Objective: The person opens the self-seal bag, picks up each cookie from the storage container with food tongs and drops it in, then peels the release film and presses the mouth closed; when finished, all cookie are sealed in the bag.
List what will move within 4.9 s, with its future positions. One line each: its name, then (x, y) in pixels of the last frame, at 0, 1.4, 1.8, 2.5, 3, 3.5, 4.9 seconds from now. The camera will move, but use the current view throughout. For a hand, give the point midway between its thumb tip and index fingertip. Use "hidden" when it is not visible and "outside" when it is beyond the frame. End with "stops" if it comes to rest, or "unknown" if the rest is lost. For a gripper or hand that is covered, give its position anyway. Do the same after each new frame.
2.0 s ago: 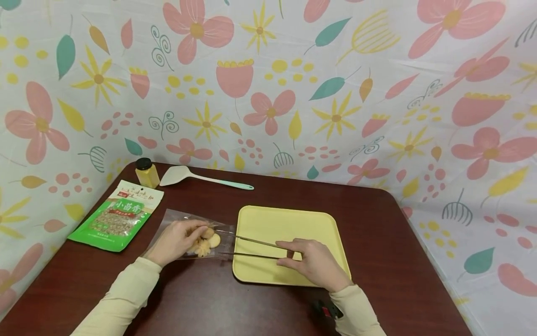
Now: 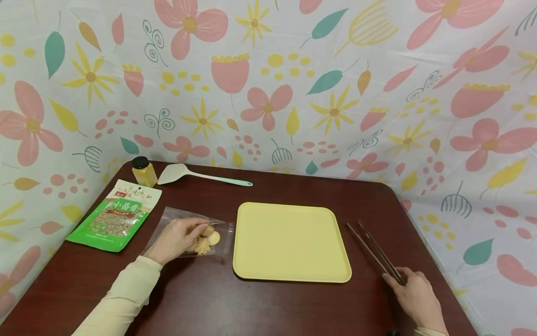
clear self-seal bag of cookies: (200, 236) (198, 237) (195, 235) (202, 229) (206, 225) (209, 233) (209, 231)
left hand: (217, 225) (209, 219) (203, 219) (211, 210) (212, 208) (204, 219) (213, 221)
right hand: (399, 270) (371, 253) (330, 242) (265, 231) (249, 225) (243, 209) (219, 202)

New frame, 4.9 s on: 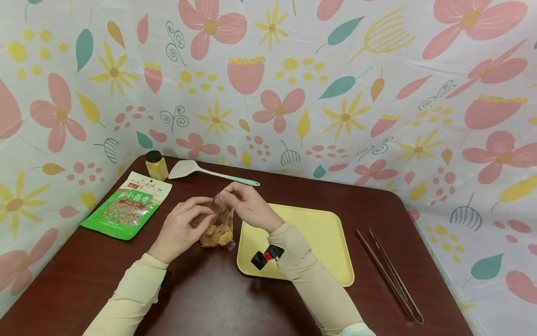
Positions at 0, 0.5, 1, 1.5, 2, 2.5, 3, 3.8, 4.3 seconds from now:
clear self-seal bag of cookies: (217, 225) (216, 219) (214, 219) (210, 217) (208, 222) (209, 220) (210, 222) (210, 220) (214, 222)
left hand: (221, 216) (206, 210) (203, 210) (201, 210) (185, 209) (196, 205) (195, 206) (197, 202) (203, 201)
right hand: (228, 197) (232, 200) (240, 212) (240, 203) (248, 189) (242, 201) (247, 202) (247, 200) (253, 200)

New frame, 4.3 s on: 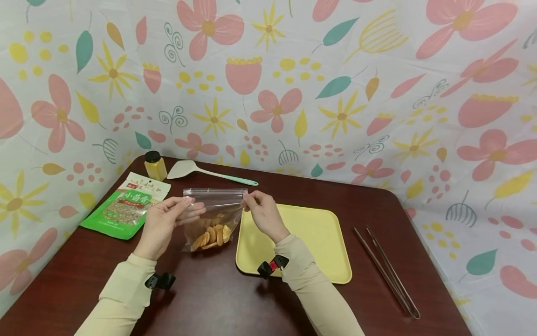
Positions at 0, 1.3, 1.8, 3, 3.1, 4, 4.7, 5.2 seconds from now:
thin release film strip: (215, 192) hidden hidden hidden hidden (221, 195) (231, 193) (239, 191)
left hand: (203, 200) (216, 203) (218, 205) (220, 206) (220, 207) (215, 205) (212, 204) (209, 204)
right hand: (251, 199) (210, 199) (213, 200) (218, 195) (218, 195) (235, 187) (253, 180) (266, 177)

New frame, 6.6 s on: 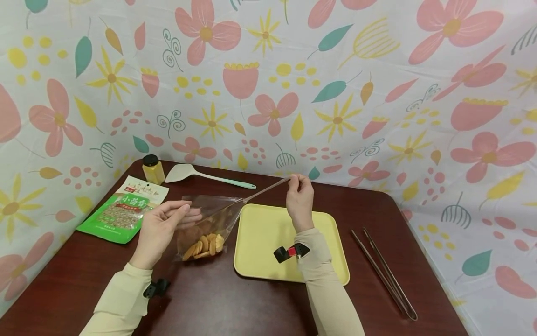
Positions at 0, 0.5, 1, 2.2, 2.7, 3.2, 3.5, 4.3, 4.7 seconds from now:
thin release film strip: (267, 189) (269, 190) (281, 196) hidden hidden hidden hidden hidden hidden
right hand: (300, 177) (305, 180) (305, 179) (245, 206) (245, 204) (250, 206) (250, 203) (249, 203) (246, 198)

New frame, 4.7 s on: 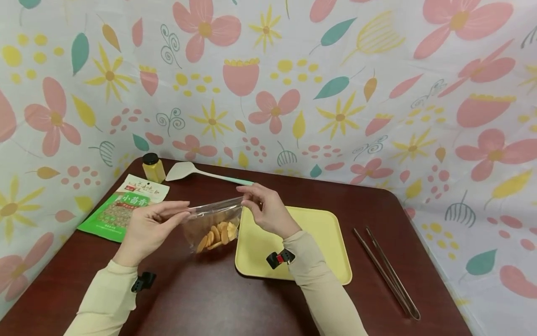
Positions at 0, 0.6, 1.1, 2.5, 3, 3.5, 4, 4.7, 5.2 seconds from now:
clear self-seal bag of cookies: (213, 225) (204, 228) (202, 229) (199, 239) (200, 231) (202, 225) (202, 223) (207, 229) (209, 232)
left hand: (197, 211) (198, 211) (199, 209) (183, 210) (192, 223) (201, 230) (202, 226) stops
right hand: (247, 197) (231, 215) (225, 218) (229, 228) (231, 212) (250, 202) (215, 240) (216, 237) (247, 272)

